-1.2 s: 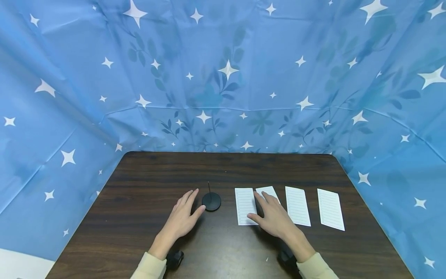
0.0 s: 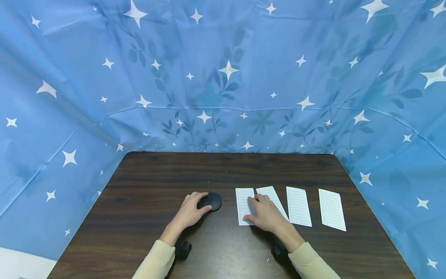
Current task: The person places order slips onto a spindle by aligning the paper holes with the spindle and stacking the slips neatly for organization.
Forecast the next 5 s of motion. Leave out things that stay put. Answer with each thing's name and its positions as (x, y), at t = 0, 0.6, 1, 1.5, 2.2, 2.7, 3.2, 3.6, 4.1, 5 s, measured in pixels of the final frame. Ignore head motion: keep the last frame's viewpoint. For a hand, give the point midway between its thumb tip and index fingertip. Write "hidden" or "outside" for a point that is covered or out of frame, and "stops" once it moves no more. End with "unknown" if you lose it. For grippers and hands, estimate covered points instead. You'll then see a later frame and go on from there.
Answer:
white lined order slip: (245, 207) (246, 207) (242, 207) (241, 206) (241, 205) (238, 201) (235, 197) (234, 193) (232, 188) (223, 188)
right hand: (250, 209) (250, 213) (249, 214) (248, 210) (250, 206) (247, 202) (244, 199) (243, 195) (241, 191) (232, 191)

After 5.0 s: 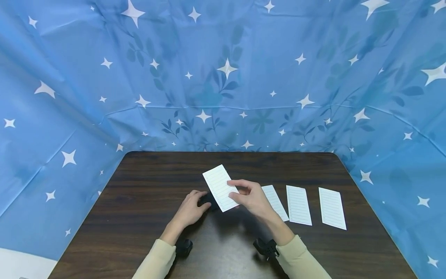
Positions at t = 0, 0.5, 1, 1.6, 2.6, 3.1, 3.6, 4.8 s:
white lined order slip: (222, 188) (221, 188) (221, 188) (222, 190) (223, 199) (224, 203) (223, 207) (225, 207)
left hand: (211, 198) (204, 181) (208, 177) (209, 179) (210, 187) (211, 192) (211, 196) (211, 200)
right hand: (231, 191) (230, 191) (230, 191) (231, 193) (232, 200) (232, 204) (233, 208) (240, 210)

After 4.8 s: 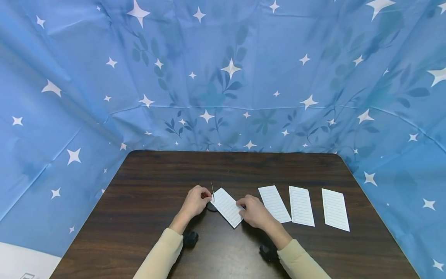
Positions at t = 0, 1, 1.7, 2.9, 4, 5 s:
white lined order slip: (275, 204) (275, 204) (267, 202) (271, 204) (267, 204) (261, 204)
right hand: (242, 210) (257, 210) (268, 204) (278, 207) (275, 208) (268, 206)

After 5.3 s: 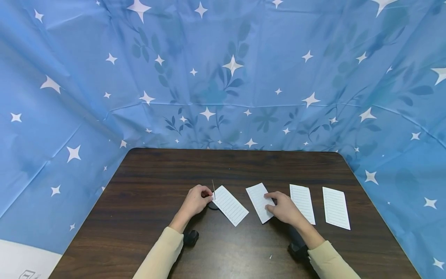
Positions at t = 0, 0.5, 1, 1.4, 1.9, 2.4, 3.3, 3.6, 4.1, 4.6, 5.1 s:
white lined order slip: (229, 205) (231, 202) (231, 201) (230, 201) (230, 200) (229, 200) (230, 199) (229, 199) (228, 200) (221, 195) (221, 195)
white lined order slip: (262, 202) (260, 202) (258, 198) (255, 195) (251, 192) (248, 190) (241, 186) (238, 186) (234, 186) (230, 186) (227, 186)
left hand: (215, 198) (215, 199) (214, 199) (214, 199) (214, 199) (214, 199) (214, 199) (214, 198) (215, 199) (213, 189) (208, 175)
right hand: (270, 203) (268, 203) (266, 199) (263, 196) (259, 193) (256, 190) (249, 188) (247, 188) (242, 187) (238, 188) (236, 188)

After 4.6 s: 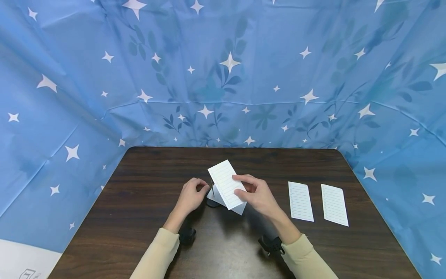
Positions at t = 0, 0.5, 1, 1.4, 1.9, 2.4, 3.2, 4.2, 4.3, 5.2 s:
white lined order slip: (228, 184) (225, 184) (224, 185) (225, 187) (224, 191) (225, 197) (227, 203) stops
left hand: (212, 187) (207, 174) (210, 173) (211, 175) (211, 179) (212, 184) (214, 192) (213, 195) stops
right hand: (236, 186) (234, 186) (232, 187) (233, 190) (233, 193) (234, 198) (234, 203) (238, 205) (238, 205) (242, 207)

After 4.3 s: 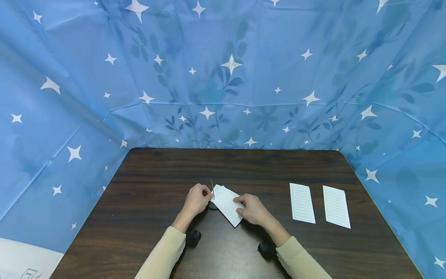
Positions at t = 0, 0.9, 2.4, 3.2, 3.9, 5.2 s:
right hand: (239, 206) (244, 209) (265, 206) (279, 202) (292, 202) (308, 206)

